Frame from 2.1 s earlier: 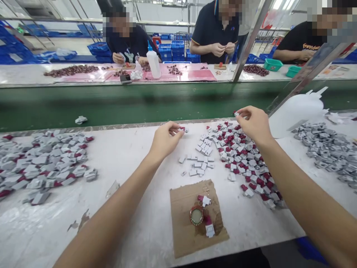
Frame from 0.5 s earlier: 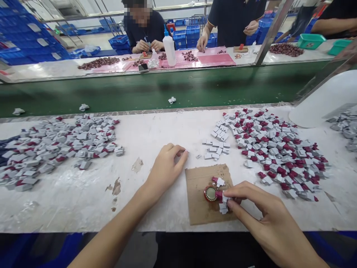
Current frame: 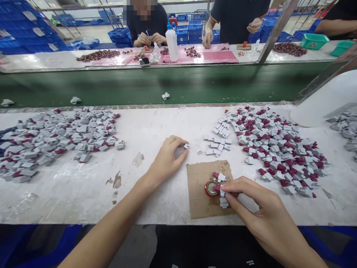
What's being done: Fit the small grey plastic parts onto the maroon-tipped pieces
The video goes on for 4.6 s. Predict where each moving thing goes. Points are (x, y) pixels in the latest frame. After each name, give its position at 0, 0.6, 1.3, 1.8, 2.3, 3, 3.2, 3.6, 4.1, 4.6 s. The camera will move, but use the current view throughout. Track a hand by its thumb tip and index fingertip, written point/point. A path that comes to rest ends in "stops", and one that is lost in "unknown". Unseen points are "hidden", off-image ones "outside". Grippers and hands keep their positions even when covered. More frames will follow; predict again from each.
maroon-tipped grey piece: (220, 189) (219, 188) (231, 161) (219, 122) (186, 95) (132, 85) stops
maroon-tipped grey piece: hidden hidden (280, 90) (280, 90) (257, 114) (223, 149) (229, 165) (222, 186) (220, 190) (229, 178)
small grey plastic part: (186, 146) (198, 153) (223, 159) hidden hidden hidden hidden hidden hidden hidden
left hand: (186, 149)/(190, 146) (202, 158)/(200, 153) (231, 166)/(230, 160) (217, 125)/(216, 124) (189, 98)/(188, 94) (230, 152)/(224, 153) (209, 159)/(212, 155) (203, 141)/(209, 136) (196, 137)/(199, 139) (197, 143)/(197, 142)
right hand: (227, 193)/(221, 194) (226, 190)/(220, 192) (238, 164)/(237, 161) (241, 120)/(238, 115) unknown

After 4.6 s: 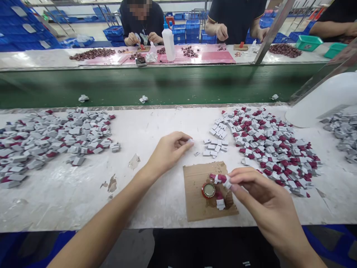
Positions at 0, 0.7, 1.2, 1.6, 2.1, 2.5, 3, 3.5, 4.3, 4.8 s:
maroon-tipped grey piece: (224, 181) (229, 159) (223, 140) (183, 96) (93, 96) stops
maroon-tipped grey piece: (274, 97) (274, 97) (274, 97) (253, 104) (236, 111) (229, 165) (217, 197) (212, 198) (242, 166) (236, 168)
small grey plastic part: (191, 141) (220, 157) hidden hidden hidden hidden hidden hidden hidden hidden
small grey plastic part: hidden hidden hidden hidden hidden (198, 143) (190, 149) (190, 151) (228, 161) (229, 164)
left hand: (193, 145)/(193, 143) (228, 163)/(226, 159) (220, 141)/(219, 140) (184, 96)/(181, 96) (203, 137)/(206, 135) (196, 144)/(199, 142) (191, 151)/(192, 151) (192, 154)/(194, 151) (236, 168)/(231, 159) (236, 170)/(234, 163)
right hand: (231, 183)/(230, 184) (233, 164)/(231, 158) (229, 144)/(225, 138) (243, 94)/(247, 93) (234, 121)/(234, 117) (233, 175)/(232, 172) (226, 192)/(220, 189) (225, 194)/(219, 191) (256, 159)/(249, 158) (244, 162)/(240, 160)

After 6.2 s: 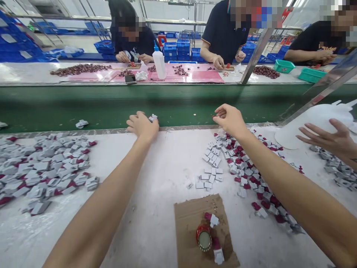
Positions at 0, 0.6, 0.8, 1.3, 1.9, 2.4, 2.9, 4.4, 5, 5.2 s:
maroon-tipped grey piece: (153, 118) (44, 162) stops
maroon-tipped grey piece: hidden (235, 217) (236, 221) (236, 232) outside outside (238, 249) (153, 119) (137, 130) (137, 130)
maroon-tipped grey piece: hidden hidden hidden hidden hidden hidden hidden (238, 172) (241, 219) (241, 220)
small grey plastic part: hidden hidden hidden (176, 176) (176, 184) (178, 186) (214, 212) hidden hidden hidden
left hand: (172, 119)/(173, 116) (201, 157)/(204, 157) (193, 155)/(197, 156) (178, 179)/(182, 176) (176, 189)/(182, 184) (180, 192)/(181, 187) (223, 223)/(221, 210) (155, 121)/(150, 121) (180, 153)/(179, 146) (202, 192)/(207, 187)
right hand: (213, 118)/(213, 115) (234, 215)/(232, 215) (243, 218)/(241, 211) (242, 225)/(237, 229) (228, 258)/(219, 261) (226, 258)/(218, 263) (243, 217)/(241, 213) (238, 174)/(238, 171) (242, 222)/(237, 209) (250, 227)/(237, 221)

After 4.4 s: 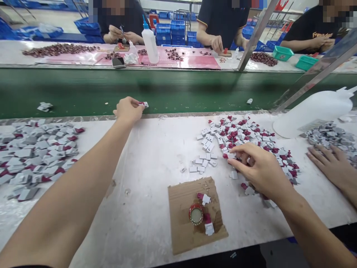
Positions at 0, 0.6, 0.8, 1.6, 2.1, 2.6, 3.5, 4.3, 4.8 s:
maroon-tipped grey piece: (143, 104) outside stops
maroon-tipped grey piece: (230, 156) (229, 206) (230, 208) (236, 221) (232, 232) (197, 247) (196, 253) hidden hidden
small grey plastic part: hidden hidden hidden hidden (173, 164) (168, 171) (179, 179) (212, 185) (202, 192)
left hand: (146, 107)/(140, 107) (172, 138)/(171, 132) (194, 175)/(199, 170) (207, 150)/(207, 148) (171, 167)/(176, 167) (166, 174)/(170, 170) (182, 183)/(184, 177) (220, 194)/(218, 183) (211, 199)/(209, 193)
right hand: (229, 158)/(229, 155) (231, 200)/(227, 189) (238, 204)/(226, 200) (238, 207)/(227, 201) (232, 215)/(230, 214) (213, 227)/(209, 234) (210, 227)/(207, 238) (229, 188)/(232, 186) (213, 194)/(215, 193)

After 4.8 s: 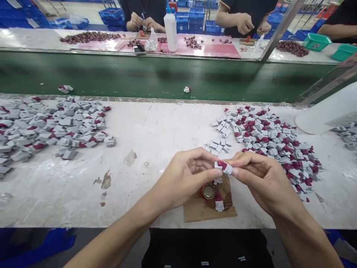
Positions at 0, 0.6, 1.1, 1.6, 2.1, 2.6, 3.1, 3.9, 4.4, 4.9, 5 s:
maroon-tipped grey piece: (224, 167) (152, 89) (146, 82) (88, 80) stops
maroon-tipped grey piece: (187, 89) (170, 85) (202, 97) (244, 175) (250, 186) (226, 193) (220, 195) (240, 172) (228, 173) (208, 94) (198, 87)
small grey plastic part: hidden hidden hidden hidden hidden (180, 143) (172, 149) (224, 166) (222, 170) hidden hidden
left hand: (227, 171)/(224, 167) (161, 98)/(159, 97) (159, 90)/(155, 89) (212, 142)/(214, 139) (217, 132)/(219, 130) (178, 145)/(183, 147) (171, 151)/(176, 150) (230, 173)/(229, 164) (229, 175)/(228, 170) (201, 105)/(201, 104) (193, 96)/(194, 96)
right hand: (229, 168)/(231, 168) (170, 87)/(173, 82) (207, 107)/(203, 106) (245, 185)/(242, 181) (245, 192)/(241, 188) (226, 199)/(219, 201) (223, 198)/(214, 202) (244, 169)/(245, 165) (233, 172)/(232, 171) (245, 134)/(247, 134) (245, 134)/(245, 136)

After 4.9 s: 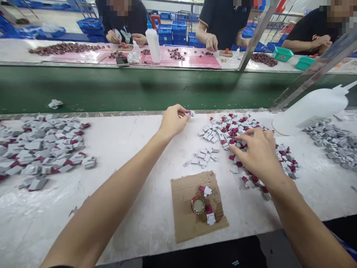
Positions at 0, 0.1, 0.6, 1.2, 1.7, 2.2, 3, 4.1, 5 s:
maroon-tipped grey piece: (190, 113) (181, 104) (158, 112) stops
maroon-tipped grey piece: hidden hidden (232, 181) (232, 189) (229, 189) (218, 211) (207, 211) (228, 193) (224, 183)
small grey plastic part: hidden hidden hidden hidden (195, 155) (173, 166) (159, 188) (196, 179) (216, 180)
left hand: (188, 117)/(188, 116) (179, 108)/(180, 108) (174, 127)/(176, 121) (200, 156)/(203, 153) (196, 157)/(199, 157) (176, 169)/(177, 166) (157, 189)/(164, 189) (201, 186)/(198, 177) (223, 186)/(222, 178)
right hand: (231, 143)/(233, 142) (231, 143)/(232, 144) (231, 185)/(227, 181) (237, 195)/(230, 188) (237, 192)/(233, 194) (226, 214)/(220, 216) (215, 216)/(208, 217) (231, 194)/(231, 193) (228, 183)/(229, 180)

